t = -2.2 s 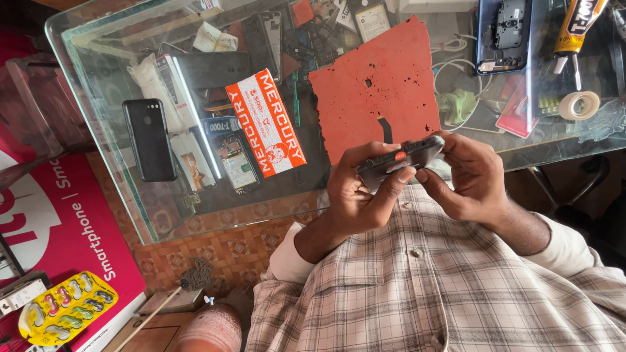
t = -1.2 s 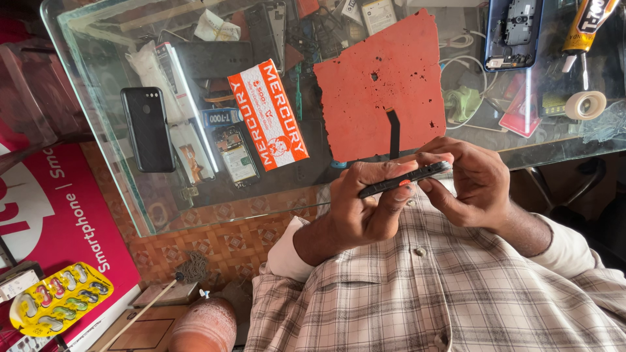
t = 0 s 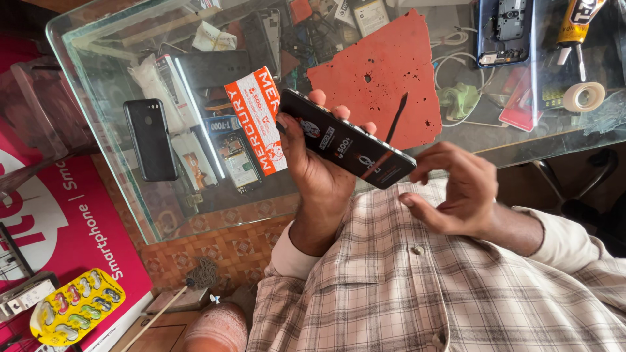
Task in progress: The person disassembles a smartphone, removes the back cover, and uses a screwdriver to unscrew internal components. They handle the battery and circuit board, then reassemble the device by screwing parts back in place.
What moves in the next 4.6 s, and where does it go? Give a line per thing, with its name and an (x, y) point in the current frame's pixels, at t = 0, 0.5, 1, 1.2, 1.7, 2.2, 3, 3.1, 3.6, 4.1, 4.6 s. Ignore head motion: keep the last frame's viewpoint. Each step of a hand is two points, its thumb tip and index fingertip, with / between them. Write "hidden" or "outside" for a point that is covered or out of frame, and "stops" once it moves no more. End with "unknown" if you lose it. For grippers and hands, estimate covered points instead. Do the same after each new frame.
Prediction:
opened smartphone: (347, 139) (355, 133) (363, 121) (364, 121) (354, 117) (352, 118) (364, 126) (362, 126) (350, 164) (363, 123) (375, 112)
left hand: (281, 124)/(312, 101) (290, 119)/(314, 87) (352, 116)/(327, 79) (351, 116)/(330, 82) (346, 113)/(324, 86) (346, 113)/(321, 87) (349, 128)/(304, 93) (335, 131)/(307, 96) (301, 177)/(313, 130) (313, 138)/(317, 81) (345, 122)/(336, 92)
right hand: (402, 194)/(416, 167) (404, 169)/(404, 162) (425, 145)/(420, 153) (461, 126)/(422, 152) (417, 155)/(411, 141) (420, 147)/(412, 142) (428, 136)/(428, 135) (424, 141)/(425, 140) (400, 191)/(411, 179) (410, 133)/(430, 135) (428, 118)/(421, 112)

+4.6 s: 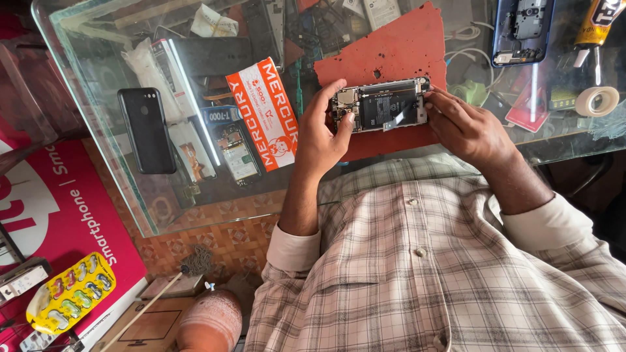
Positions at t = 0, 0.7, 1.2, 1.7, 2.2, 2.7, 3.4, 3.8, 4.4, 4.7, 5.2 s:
left hand: (349, 115)/(341, 83) (353, 132)/(342, 87) (348, 127)/(341, 112) (349, 127)/(344, 113) (349, 126)/(344, 112) (343, 128)/(343, 111) (336, 126)/(339, 108) (335, 127)/(338, 109) (304, 127)/(310, 103) (311, 127)/(316, 108) (352, 131)/(346, 119)
right hand: (435, 113)/(429, 107) (411, 129)/(406, 113) (380, 138)/(368, 126) (371, 138)/(355, 128) (370, 141)/(366, 129) (370, 134)/(361, 127) (372, 135)/(365, 123) (377, 133)/(370, 127) (375, 141)/(380, 137) (374, 143)/(384, 138) (371, 97)/(369, 90)

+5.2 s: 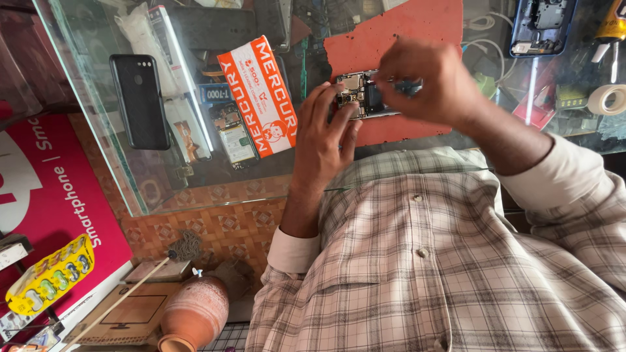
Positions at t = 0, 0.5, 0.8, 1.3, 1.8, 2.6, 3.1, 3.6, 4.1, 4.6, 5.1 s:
opened smartphone: (384, 93) (385, 94) (385, 94) (385, 98) (387, 96) (377, 124) (391, 137) stops
left hand: (357, 120)/(353, 106) (370, 128)/(361, 111) (371, 128)/(360, 112) (365, 128)/(357, 113) (365, 121)/(357, 74) (376, 115)/(357, 96) (394, 122)/(371, 107) stops
right hand: (381, 85)/(380, 77) (367, 91)/(378, 67) (366, 91)/(378, 68) (364, 74)/(371, 57) (402, 109)/(384, 87) (413, 151)/(407, 128) (419, 137)/(418, 138) stops

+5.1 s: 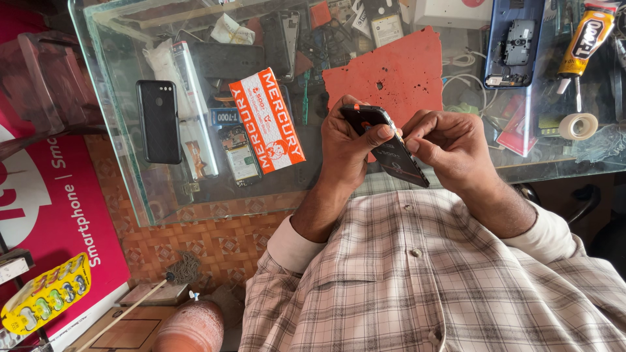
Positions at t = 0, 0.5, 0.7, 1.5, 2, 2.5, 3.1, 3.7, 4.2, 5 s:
opened smartphone: (385, 146) (386, 145) (386, 146) (389, 137) (394, 120) (394, 120) (394, 114) stops
black plastic motherboard cover: (518, 42) (518, 42) (518, 42) (518, 42) (518, 42) (518, 42) (435, 84) (366, 119) stops
left hand: (389, 129)/(368, 117) (388, 129)/(368, 117) (388, 130)/(368, 116) (380, 166)/(367, 132) (382, 151)/(362, 127) (376, 150)/(365, 123) (332, 128)/(335, 121) (346, 139)/(343, 129) (355, 142)/(348, 128) (358, 141)/(350, 131)
right hand: (410, 142)/(411, 147) (411, 143)/(411, 147) (411, 144)/(411, 146) (408, 143)/(416, 130) (399, 139)/(399, 130) (534, 76)/(536, 34) unknown

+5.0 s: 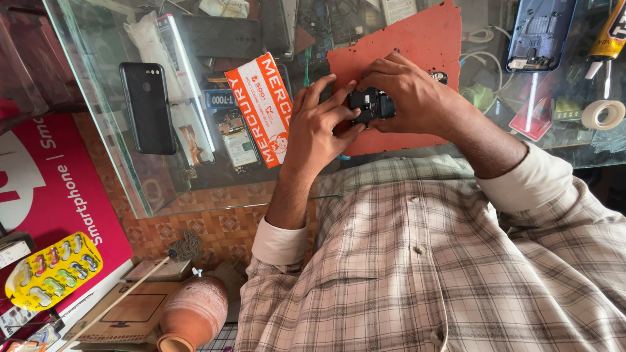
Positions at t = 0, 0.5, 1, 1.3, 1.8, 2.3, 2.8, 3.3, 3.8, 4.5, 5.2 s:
blue phone back cover: (541, 28) (541, 28) (541, 28) (541, 28) (541, 28) (541, 28) (541, 28) (541, 28) (541, 28) (389, 57) (384, 56)
black plastic motherboard cover: (371, 106) (375, 105) (376, 103) (377, 103) (377, 106) (380, 102) (378, 99) (397, 93) (385, 110) stops
small black speaker module: (529, 64) (529, 64) (529, 64) (529, 64) (529, 64) (529, 64) (529, 64) (529, 64) (483, 60) (420, 54) (428, 44)
left hand: (360, 128)/(352, 117) (360, 127)/(352, 117) (362, 128)/(356, 107) (364, 127)/(357, 110) (362, 126)/(357, 111) (361, 124)/(355, 108) (364, 122)/(355, 106) (369, 121)/(362, 106) (374, 128)/(367, 108) (372, 143)/(363, 120) (375, 129)/(361, 123)
right hand: (374, 125)/(362, 89) (378, 128)/(362, 89) (380, 125)/(367, 90) (377, 123)/(368, 91) (376, 119)/(365, 89) (377, 115)/(367, 82) (367, 112)/(361, 92) (392, 120)/(388, 81) (518, 49)/outside (411, 82)/(396, 22) (431, 55)/(446, 60)

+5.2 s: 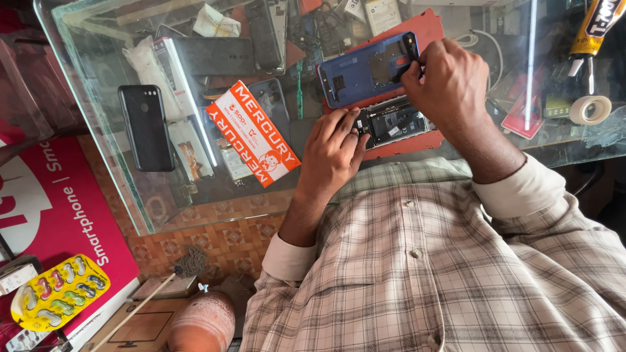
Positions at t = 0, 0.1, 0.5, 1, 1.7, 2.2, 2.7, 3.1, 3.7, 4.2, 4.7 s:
opened smartphone: (391, 121) (391, 121) (391, 121) (391, 121) (391, 121) (395, 107) (397, 108) (397, 110) (397, 108) (399, 107) (408, 107)
small black speaker module: (411, 53) (419, 52) (431, 104) (385, 68) (360, 79) (435, 123) (453, 98) (439, 110) (428, 107) stops
left hand: (365, 136)/(352, 132) (369, 139)/(352, 132) (374, 148)/(351, 131) (380, 93)/(358, 61) (358, 83)/(348, 70) (417, 132)/(403, 96) (421, 136)/(411, 101) (419, 135)/(414, 101) (420, 133)/(426, 100) stops
right hand: (415, 62)/(429, 67) (427, 63)/(436, 67) (440, 112)/(436, 113) (402, 75)/(399, 69) (400, 87)/(396, 69) (425, 128)/(434, 112) (467, 111)/(455, 105) (435, 125)/(441, 111) (427, 127)/(430, 111) (433, 129)/(433, 111) (519, 87)/(521, 82)

